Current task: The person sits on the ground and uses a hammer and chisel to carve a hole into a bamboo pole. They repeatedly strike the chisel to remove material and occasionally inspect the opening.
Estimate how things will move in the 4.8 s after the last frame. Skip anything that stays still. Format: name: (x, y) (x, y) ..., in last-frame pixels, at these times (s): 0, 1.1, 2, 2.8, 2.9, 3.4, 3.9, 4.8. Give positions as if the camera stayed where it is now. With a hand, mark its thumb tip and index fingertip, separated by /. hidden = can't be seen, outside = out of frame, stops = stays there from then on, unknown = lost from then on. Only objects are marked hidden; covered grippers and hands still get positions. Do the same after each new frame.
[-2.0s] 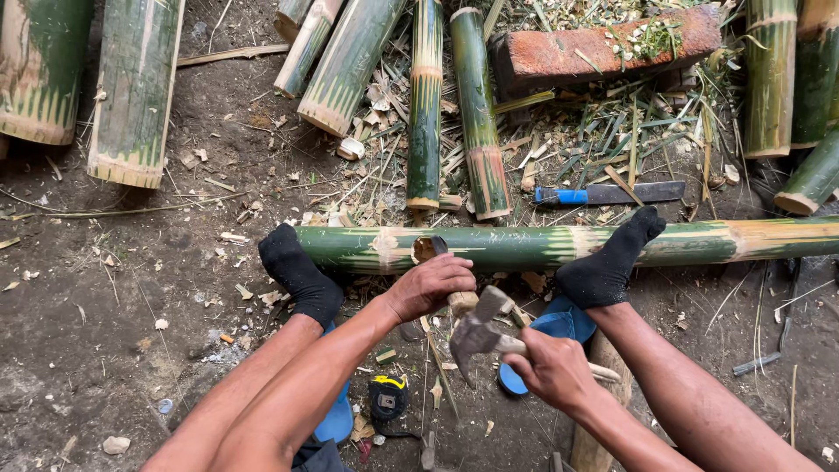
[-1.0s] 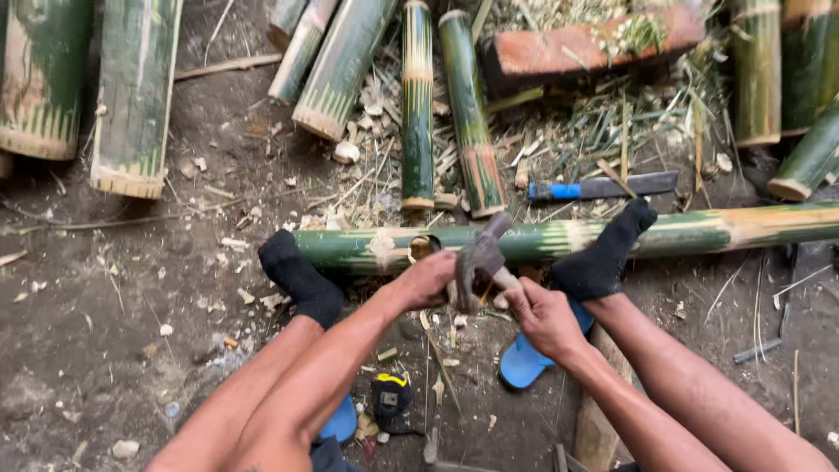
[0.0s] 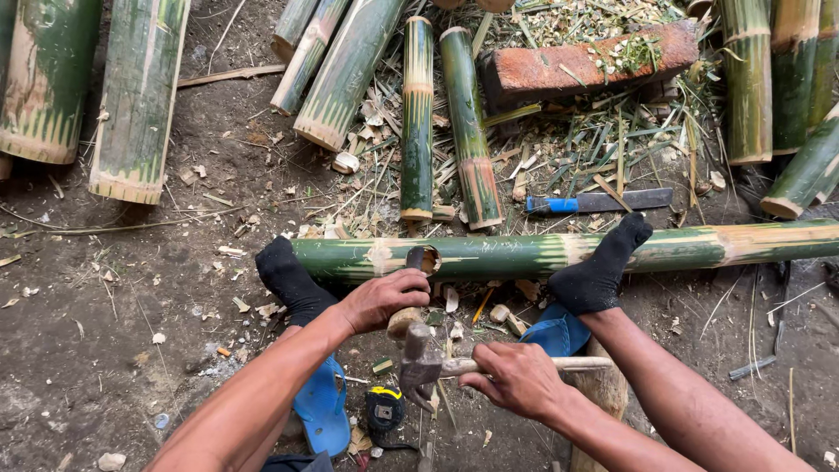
claw hammer with wooden handle: (456, 367) (452, 345) (402, 369) (436, 266) (456, 270) (452, 216) (512, 249) (525, 235)
chisel with wooden handle: (410, 291) (408, 285) (400, 286) (413, 245) (414, 240) (409, 233) (405, 227) (431, 201)
left hand: (411, 313)/(425, 302) (409, 308)/(423, 298) (400, 303)/(417, 285) (425, 248)/(430, 244) (426, 257)/(433, 237) (433, 243)/(434, 210) (425, 228)/(402, 205) (452, 206)/(439, 179)
right hand: (463, 380)/(491, 367) (455, 365)/(483, 355) (409, 376)/(437, 356) (451, 287)/(471, 282) (452, 282)/(466, 279) (459, 232)/(456, 229) (513, 263)/(513, 281) (526, 247)/(525, 274)

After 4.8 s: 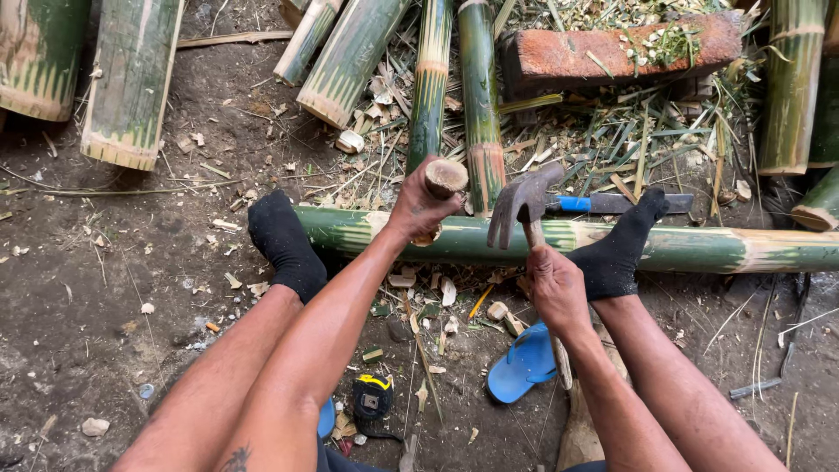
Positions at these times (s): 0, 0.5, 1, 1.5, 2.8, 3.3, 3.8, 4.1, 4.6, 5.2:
claw hammer with wooden handle: (535, 236) (467, 204) (484, 177) (498, 128) (455, 215) (436, 175) (460, 204) (480, 189) (439, 183) (548, 236)
chisel with wooden handle: (439, 191) (432, 208) (431, 196) (431, 186) (415, 207) (409, 190) (415, 266) (402, 214) (413, 204) (411, 252)
left hand: (461, 199)/(449, 169) (464, 208)/(450, 173) (456, 203)/(445, 180) (449, 192)/(439, 167) (437, 229)/(440, 200) (426, 211)/(423, 191) (420, 266)/(427, 248) (418, 230)/(411, 202) (422, 210)/(404, 185) (425, 245)/(398, 225)
right hand: (535, 249)/(530, 276) (476, 214)/(488, 225) (486, 211)/(489, 215) (484, 165)/(484, 172) (468, 228)/(482, 238) (447, 196)/(461, 211) (468, 218)/(477, 235) (487, 214)/(498, 234) (448, 190)/(456, 221) (510, 234)/(521, 235)

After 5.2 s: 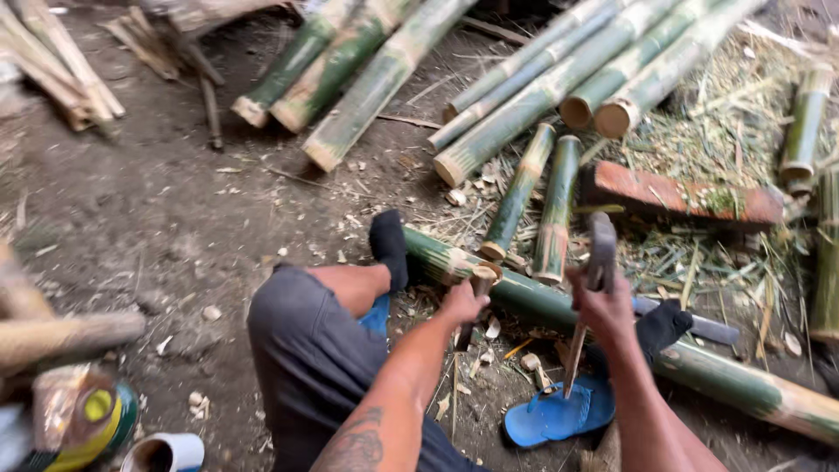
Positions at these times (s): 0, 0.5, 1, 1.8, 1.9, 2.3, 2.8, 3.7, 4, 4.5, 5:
claw hammer with wooden handle: (593, 282) (501, 265) (388, 186) (351, 210) (356, 217) (351, 221) (373, 220) (355, 237) (358, 238) (354, 231) (300, 202)
chisel with wooden handle: (475, 302) (475, 312) (487, 296) (431, 272) stops
left hand: (488, 298)/(470, 280) (433, 286)/(430, 275) (507, 317)/(497, 316) (410, 280)/(414, 285) (402, 280)/(405, 281) (392, 288)/(398, 286) (397, 293)/(402, 291) (400, 284)/(406, 284) (398, 285)/(401, 284) (387, 284)/(392, 286) (386, 282)/(391, 282)
right hand: (565, 272)/(572, 281) (503, 231)/(518, 217) (405, 192)/(421, 189) (359, 230)/(363, 228) (369, 242)/(378, 239) (355, 237)/(348, 233) (388, 253)/(385, 251) (367, 244)/(376, 249) (362, 242)/(353, 233) (369, 251)/(365, 244) (319, 230)/(320, 224)

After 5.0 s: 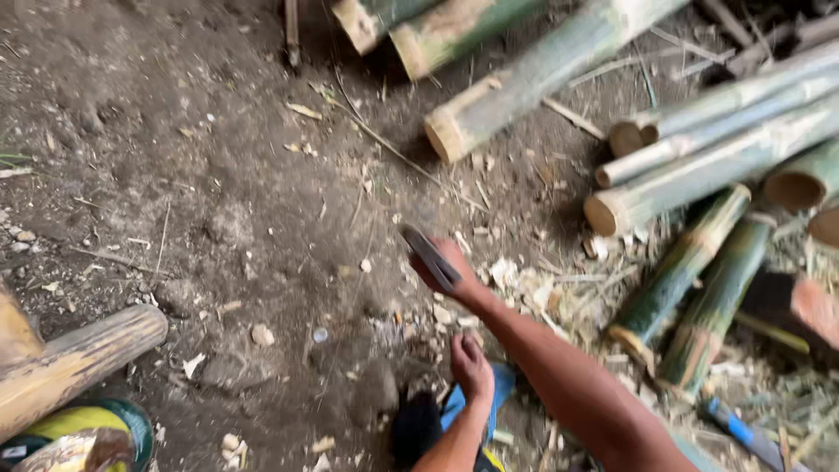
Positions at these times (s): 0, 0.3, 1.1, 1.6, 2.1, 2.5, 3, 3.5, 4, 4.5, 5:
claw hammer with wooden handle: (431, 258) (590, 335) outside outside outside outside outside outside (795, 464) outside outside
chisel with wooden handle: (582, 422) (582, 422) (582, 422) outside outside outside (787, 460) (753, 456) (737, 448) (707, 437) (676, 439)
long green bamboo pole with a carved hole: (688, 448) (688, 448) outside outside outside (696, 471) outside stops
left hand: (465, 334)/(468, 331) (496, 352)/(497, 348) (582, 437)/(606, 404) (560, 384)/(604, 367) (527, 393)/(571, 354) (558, 408)/(597, 365) (700, 403)/(669, 376) (687, 403)/(666, 358) (669, 397)/(660, 370) (650, 398)/(637, 369) (617, 406)/(628, 383)
right hand: (414, 261)/(413, 246) (514, 295)/(522, 287) outside (584, 451)/(578, 442) (584, 452)/(581, 449) (587, 444)/(593, 438) outside outside (732, 468)/(743, 452) outside outside

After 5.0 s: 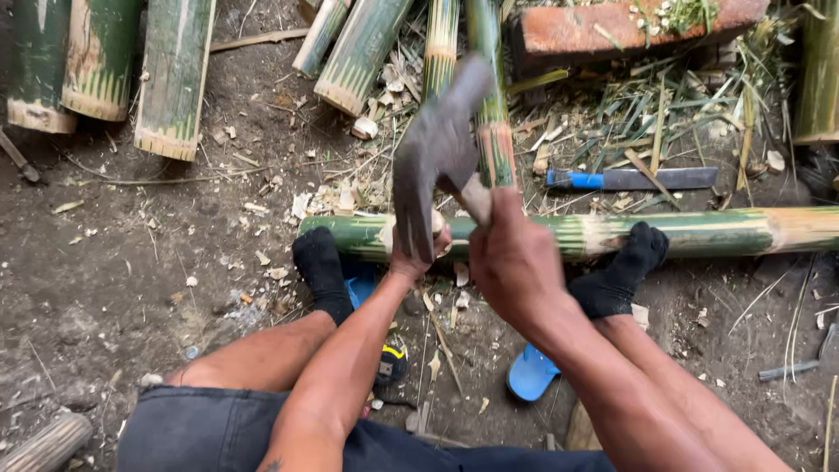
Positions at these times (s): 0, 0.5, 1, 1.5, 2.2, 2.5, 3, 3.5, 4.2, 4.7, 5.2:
claw hammer with wooden handle: (461, 184) (479, 196) (466, 236) (499, 316) (484, 313) (484, 313) (484, 313) (514, 314) (516, 277) (656, 257) (514, 239)
chisel with wooden handle: (422, 236) (420, 232) (453, 281) (376, 215) (362, 198) (372, 191) (352, 208) stops
short green bamboo tube with a tan band: (440, 55) (440, 55) (440, 55) (440, 55) (393, 43) (403, 63) (457, 204) (421, 237) (407, 216) (423, 244) (408, 291)
left hand: (450, 237)/(433, 213) (451, 229)/(437, 212) (463, 274)/(457, 258) (356, 191)/(357, 198) (333, 177)/(336, 187) (357, 181)/(347, 188) (432, 161)/(439, 153) (454, 208)/(419, 149) (444, 207)/(417, 150) (448, 214)/(446, 167) (489, 226)/(415, 142)
right hand: (478, 234)/(487, 217) (501, 251)/(510, 229) (486, 276)/(495, 259) (510, 333)/(515, 318) (407, 176)/(439, 156) (426, 163)/(444, 154) (547, 247)/(498, 242) (502, 297)/(510, 284) (515, 284)/(516, 278) (622, 234)/(650, 216) (538, 252)/(553, 234)

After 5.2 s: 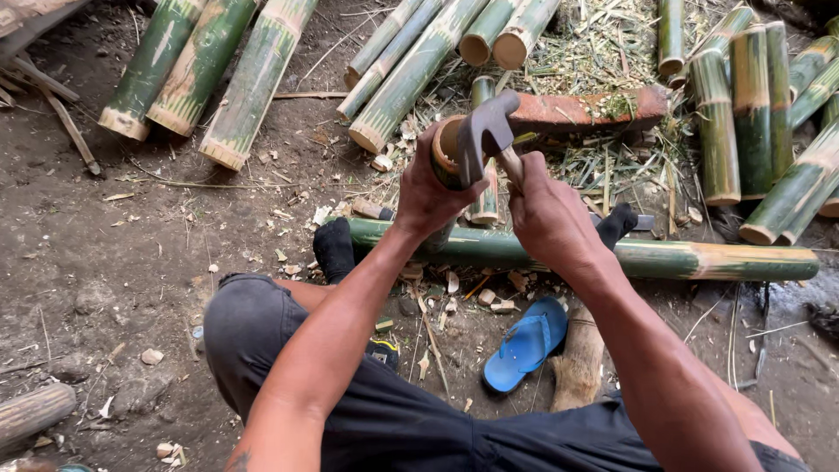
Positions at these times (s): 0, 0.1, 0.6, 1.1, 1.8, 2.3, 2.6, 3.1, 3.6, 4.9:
claw hammer with wooden handle: (506, 157) (509, 158) (538, 160) (532, 138) (501, 162) (481, 309) (468, 352) stops
short green bamboo tube with a tan band: (448, 177) (449, 173) (448, 182) (448, 181) (450, 180) (452, 179) (448, 164) (449, 150) (454, 149) (456, 163)
yellow pencil: (477, 286) (477, 286) (477, 286) (477, 286) (477, 286) (477, 286) (477, 286) (464, 276) hidden (467, 243)
left hand: (485, 190)/(442, 127) (488, 187)/(450, 128) (473, 199)/(449, 133) (477, 199)/(451, 131) (488, 188)/(460, 124) (482, 186)/(450, 125) (474, 179)/(438, 123) (481, 172)/(440, 113) (482, 170)/(442, 110) (483, 188)/(442, 130)
right hand: (517, 196)/(526, 182) (517, 191)/(527, 176) (533, 187)/(544, 176) (538, 179)/(548, 163) (523, 194)/(530, 176) (487, 315)/(486, 305) (462, 325)/(472, 332) (454, 308)/(460, 310) (410, 281)/(415, 264) (461, 271)/(464, 270)

